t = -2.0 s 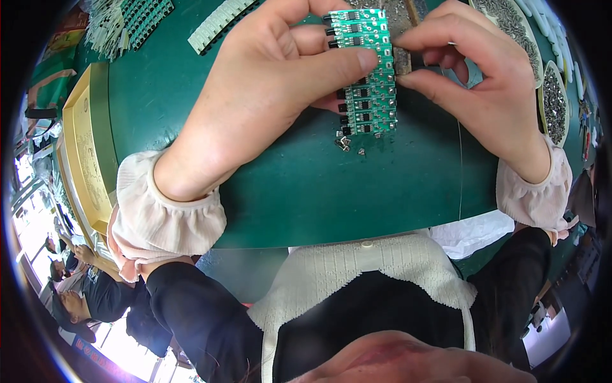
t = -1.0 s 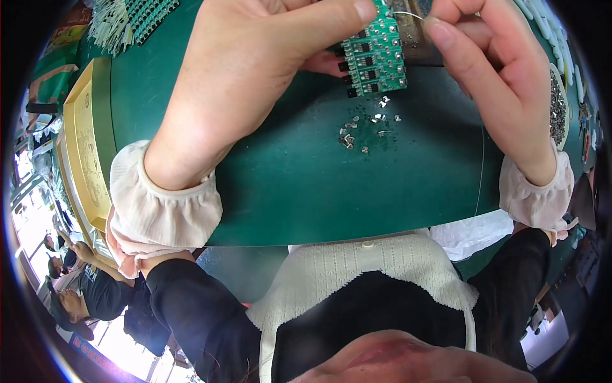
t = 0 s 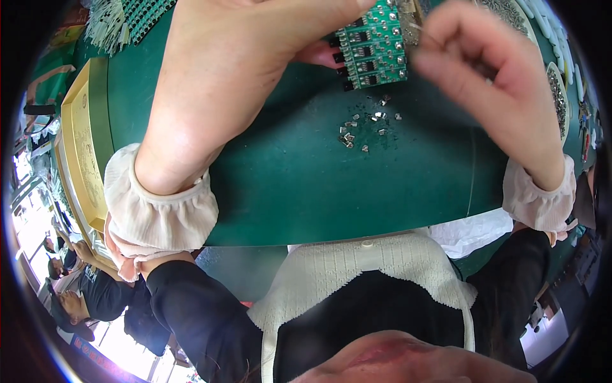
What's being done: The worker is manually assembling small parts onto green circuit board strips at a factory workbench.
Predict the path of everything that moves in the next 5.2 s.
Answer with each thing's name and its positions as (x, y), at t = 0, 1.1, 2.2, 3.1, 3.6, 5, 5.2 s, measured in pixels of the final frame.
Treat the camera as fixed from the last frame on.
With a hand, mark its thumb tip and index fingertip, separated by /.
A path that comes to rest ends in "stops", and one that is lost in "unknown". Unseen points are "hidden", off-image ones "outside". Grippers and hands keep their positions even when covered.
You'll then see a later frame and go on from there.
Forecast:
green circuit board strip: (371, 29) (377, 73) (376, 76) (376, 44) (379, 44) (359, 53) (362, 70)
thin solder wire: (473, 153) (451, 134) (466, 148) (479, 134) (473, 135) (448, 158) (452, 141)
small brown metal holding jig: (410, 27) hidden (413, 57) (416, 33) (419, 32) hidden (398, 55)
left hand: outside (367, 50)/(365, 30) (371, 50)/(358, 18) (364, 4)/outside outside (344, 23)/outside (341, 94)/(330, 43)
right hand: (428, 81)/(435, 63) (416, 71)/(414, 50) (419, 79)/(411, 38) (432, 46)/(438, 25) (428, 34)/(441, 26) (423, 108)/(415, 93) (433, 91)/(429, 75)

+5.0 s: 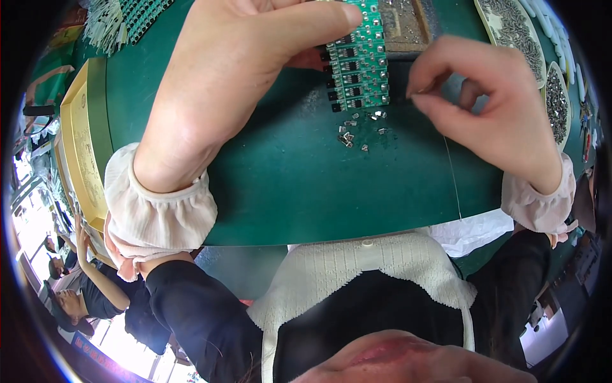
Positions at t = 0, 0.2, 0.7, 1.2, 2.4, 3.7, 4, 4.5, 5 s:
green circuit board strip: (357, 50) (357, 68) (372, 76) (369, 74) (377, 52) (360, 64) (352, 60) (371, 78) (370, 85)
thin solder wire: (448, 158) (453, 140) (457, 139) (462, 138) (470, 136) (443, 167) (444, 146) (456, 141) (461, 142)
small brown metal holding jig: hidden (395, 52) (405, 54) (408, 53) (419, 30) hidden hidden hidden (409, 48)
left hand: (341, 19)/outside (336, 93)/(322, 41) (358, 51)/(354, 31) (351, 37)/(344, 22) outside (359, 14)/outside (342, 17)/(319, 1) (358, 46)/(350, 23) (362, 45)/(345, 26)
right hand: (423, 106)/(415, 91) (434, 89)/(429, 72) (399, 81)/(404, 61) (419, 82)/(416, 40) (413, 44)/(418, 19) (403, 107)/(387, 86) (429, 85)/(432, 76) (416, 66)/(418, 50) (419, 69)/(415, 35)

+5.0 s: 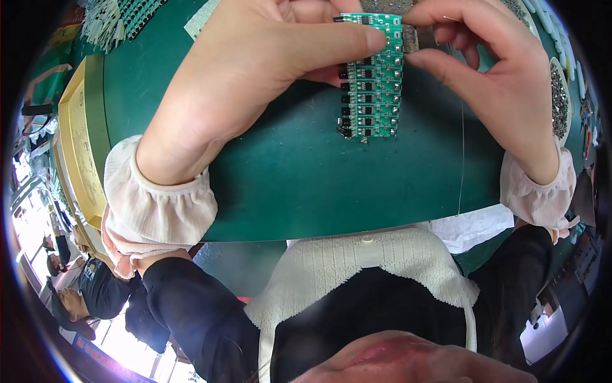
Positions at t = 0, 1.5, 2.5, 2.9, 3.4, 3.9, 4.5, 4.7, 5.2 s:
green circuit board strip: (371, 76) (378, 49) (356, 50) (352, 56) (366, 81) (363, 91) (367, 87) (369, 86) (374, 88)
thin solder wire: (463, 134) (464, 128) (443, 165) (439, 159) (443, 134) (444, 133) (459, 137) (462, 133) (463, 133)
small brown metal holding jig: (409, 39) (415, 21) hidden hidden (400, 46) (400, 55) (410, 42) (412, 40) (412, 37)
left hand: (362, 36)/(345, 18) outside (305, 13)/outside (315, 19)/outside (357, 65)/(338, 38) (365, 91)/(348, 60) (352, 30)/(333, 26) (355, 28)/(335, 25) (365, 34)/(340, 9)
right hand: (419, 61)/(416, 27) (415, 18)/(430, 3) (396, 109)/(398, 88) (405, 108)/(402, 97) (426, 61)/(425, 48) (414, 64)/(416, 47) (411, 68)/(413, 36) (419, 65)/(419, 30) (420, 63)/(421, 30)

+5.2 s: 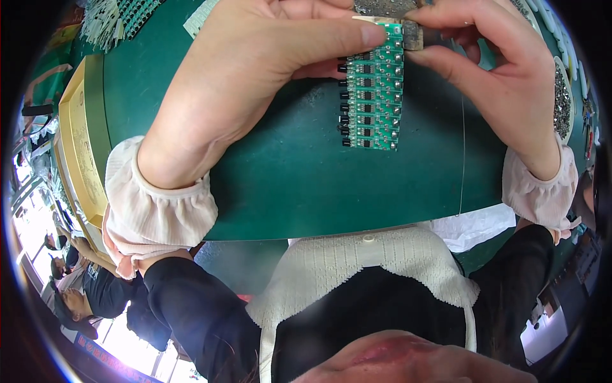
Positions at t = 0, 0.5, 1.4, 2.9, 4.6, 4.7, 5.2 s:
green circuit board strip: (373, 86) (374, 66) (386, 54) (375, 178) (391, 155) (393, 143) (399, 143)
thin solder wire: (464, 132) (466, 115) (461, 125) hidden (532, 121) (530, 136) (462, 135)
small brown metal holding jig: (412, 35) (409, 17) hidden (401, 113) (412, 108) hidden hidden
left hand: (364, 32)/(338, 7) (362, 12)/outside outside (373, 156)/(393, 111) (369, 144)/(380, 128) (364, 126)/(376, 112) (362, 124)/(370, 103)
right hand: (421, 62)/(421, 28) (414, 35)/(416, 8) (427, 7)/outside unknown

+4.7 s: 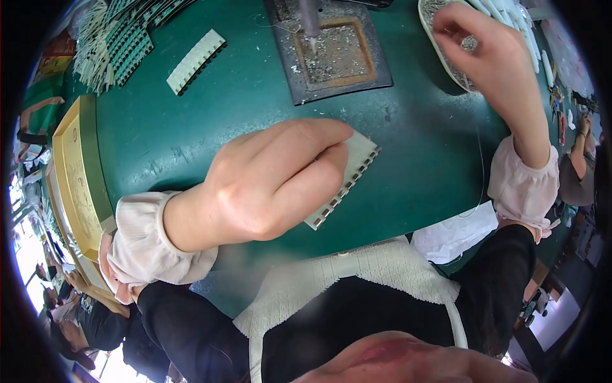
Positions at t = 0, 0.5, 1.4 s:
thin solder wire: (479, 144) (404, 159) (411, 178)
right hand: (442, 34)/(449, 22) (378, 133)/(371, 125) (373, 146)/(381, 128)

